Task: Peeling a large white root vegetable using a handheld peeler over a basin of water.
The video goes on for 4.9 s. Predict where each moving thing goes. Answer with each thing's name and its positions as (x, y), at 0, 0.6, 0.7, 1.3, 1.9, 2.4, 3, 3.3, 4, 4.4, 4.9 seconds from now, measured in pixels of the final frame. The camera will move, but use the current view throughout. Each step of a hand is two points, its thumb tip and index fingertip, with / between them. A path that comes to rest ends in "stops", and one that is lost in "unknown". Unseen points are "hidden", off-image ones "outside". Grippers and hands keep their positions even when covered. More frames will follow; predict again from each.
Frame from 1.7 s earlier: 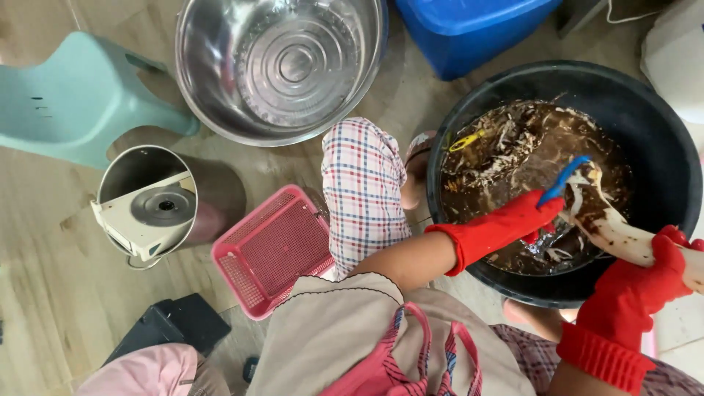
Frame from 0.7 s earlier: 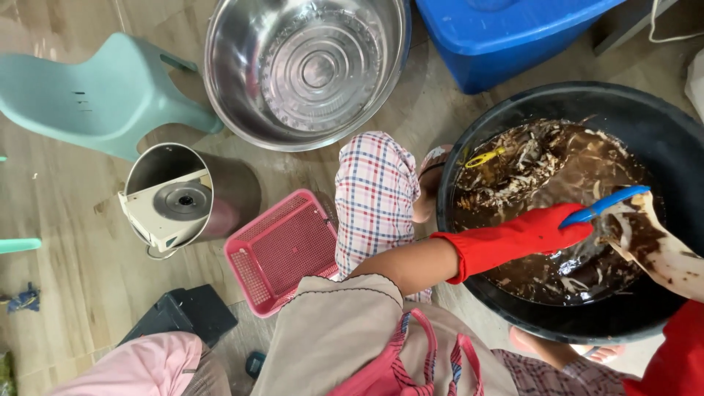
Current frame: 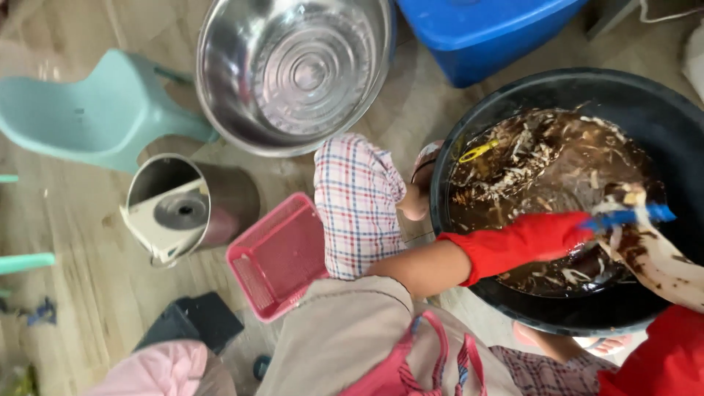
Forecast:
blue plastic peeler: (621, 218) (624, 253) (612, 228) (604, 184) (611, 238) (621, 236) (602, 204) (580, 187) (561, 175) (569, 180) (569, 177)
left hand: (593, 232)/(586, 233) (590, 256)/(596, 249) (579, 240)/(582, 234) (574, 193)/(570, 191) (581, 249)/(585, 245) (592, 241)/(599, 249) (572, 216)/(568, 215) (554, 202)/(550, 198) (542, 191)/(538, 184) (546, 199)/(544, 192) (546, 195)/(544, 185)

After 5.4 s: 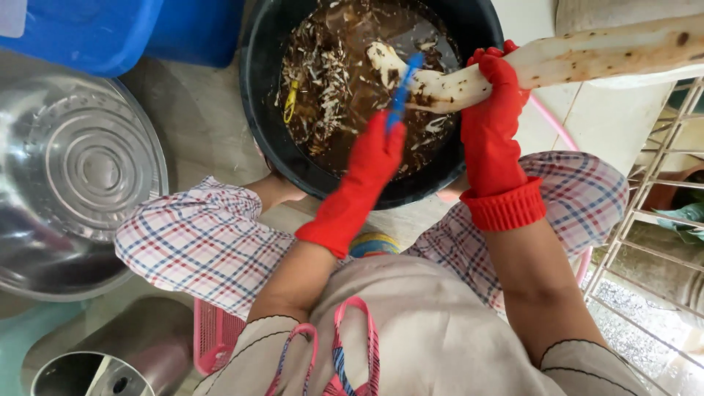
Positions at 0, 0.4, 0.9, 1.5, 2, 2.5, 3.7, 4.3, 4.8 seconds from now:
long white root vegetable: (539, 63) (548, 63) (549, 75) (551, 75) (544, 69) (525, 71) (528, 33) (538, 56) (537, 67)
blue plastic peeler: (403, 91) (377, 74) (380, 81) (362, 79) (365, 58) (359, 70) (401, 74) (396, 81) (429, 80)
left hand: (392, 128)/(395, 119) (374, 108)/(367, 101) (383, 113)/(379, 111) (370, 113)/(368, 113) (364, 96)/(363, 88) (362, 104)/(353, 97) (396, 113)/(390, 105) (390, 112)/(387, 111) (423, 115)/(416, 110)
right hand: (488, 59)/(508, 44) (507, 57)/(524, 44) (506, 59)/(522, 49) (515, 61)/(525, 56) (503, 64)/(506, 64) (494, 62)/(496, 52) (493, 39)/(489, 24) (508, 44)/(506, 41) (492, 44)/(481, 40)

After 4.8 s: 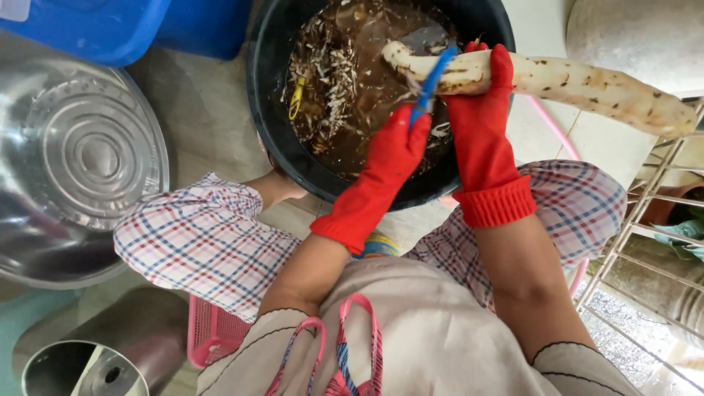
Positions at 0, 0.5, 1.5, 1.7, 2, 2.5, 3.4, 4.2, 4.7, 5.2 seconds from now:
long white root vegetable: (539, 77) (545, 85) (508, 83) (493, 81) (502, 83) (511, 83) (504, 85) (485, 81) (501, 80) (552, 55)
blue plastic peeler: (430, 85) (411, 94) (353, 91) (402, 91) (353, 93) (360, 79) (353, 92) (373, 96) (366, 97) (379, 107)
left hand: (423, 120)/(416, 114) (408, 120)/(402, 119) (361, 125)/(367, 124) (396, 121)/(396, 118) (359, 115)/(368, 118) (367, 107)/(373, 113) (362, 112)/(369, 113) (386, 123)/(388, 115) (383, 105)/(383, 103) (371, 80)/(390, 92)
right hand: (495, 52)/(484, 47) (476, 63)/(484, 52) (502, 53)/(492, 57) (492, 54)/(486, 58) (505, 55)/(491, 59) (502, 56)/(490, 61) (511, 56)/(493, 62) (498, 52)/(482, 59) (505, 56)/(501, 58) (497, 50)/(489, 43)

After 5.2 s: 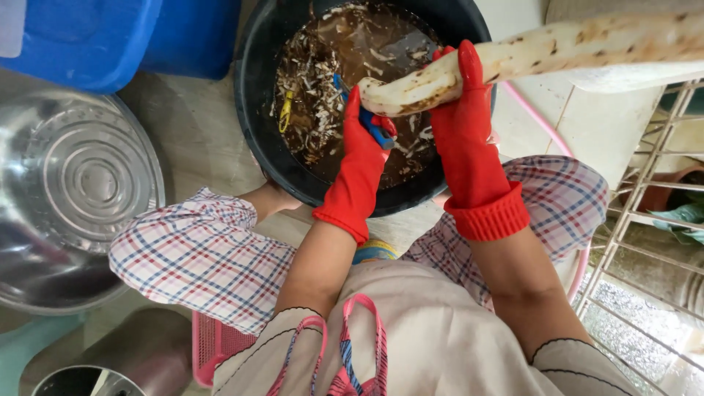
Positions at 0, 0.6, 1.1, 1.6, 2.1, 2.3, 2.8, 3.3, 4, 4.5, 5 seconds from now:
long white root vegetable: (523, 55) (552, 64) (552, 73) (552, 75) (547, 82) (548, 89) (555, 84) (498, 62) (408, 102) (407, 125) (420, 138)
blue plastic peeler: (365, 116) (415, 82) (394, 92) (384, 88) (383, 103) (363, 134) (357, 121) (340, 108) (380, 80) (394, 87) (426, 111)
left hand: (355, 90)/(375, 100) (415, 113)/(416, 116) (401, 119)/(405, 119) (397, 116)/(400, 115) (401, 120)/(402, 116) (379, 130)/(382, 129) (371, 123)/(377, 131) (355, 112)/(354, 112) (417, 130)/(395, 76) (415, 126)/(389, 101) (402, 128)/(401, 108)
right hand: (468, 54)/(464, 48) (507, 50)/(529, 31) (513, 54)/(531, 37) (529, 49)/(535, 43) (531, 49)/(533, 49) (536, 52)/(539, 53) (524, 60)/(533, 56) (432, 87)/(442, 61) (379, 171)/(374, 142) (389, 117)/(414, 74) (396, 134)/(409, 94)

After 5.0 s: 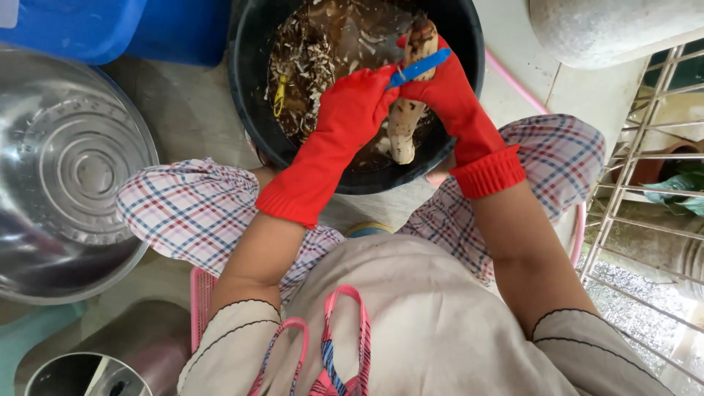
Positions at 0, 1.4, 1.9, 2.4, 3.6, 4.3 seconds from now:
long white root vegetable: (410, 93) (406, 95) (419, 99) (414, 97) (405, 81) (418, 76)
blue plastic peeler: (416, 69) (399, 20) (414, 85) (399, 43) (317, 106) (351, 121)
left hand: (392, 87)/(391, 69) (373, 45)/(363, 47) (392, 99)/(391, 77) (381, 70)/(380, 52) (324, 123)/(315, 121) (288, 91)/(284, 106)
right hand: (387, 90)/(398, 49) (387, 89)/(391, 66) (403, 99)/(404, 71) (398, 106)/(397, 80) (386, 85)/(392, 45) (414, 111)/(410, 51)

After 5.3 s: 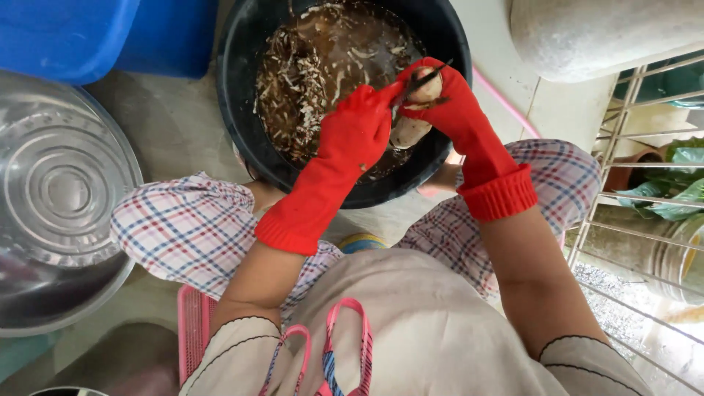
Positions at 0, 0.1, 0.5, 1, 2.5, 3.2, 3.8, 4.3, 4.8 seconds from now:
long white root vegetable: (418, 105) (418, 108) (412, 116) (417, 109) (362, 110) (375, 95) (369, 88) (366, 80) (361, 80)
yellow-handled metal peeler: (407, 91) (406, 109) (398, 117) (407, 77) (328, 76) (358, 90) (359, 77) (368, 113) (369, 107)
left hand: (385, 112)/(396, 85) (389, 120)/(399, 91) (381, 126)/(391, 89) (393, 99)/(391, 75) (373, 105)/(348, 64) (351, 100)/(349, 95) (356, 90)/(343, 91) (364, 117)/(351, 117) (364, 115)/(350, 115)
right hand: (402, 110)/(404, 83) (402, 107)/(402, 85) (404, 91)/(398, 91) (404, 109)/(403, 88) (377, 159)/(386, 119) (357, 118)/(375, 84) (353, 118)/(370, 87) (352, 120)/(367, 83) (358, 114)/(357, 87)

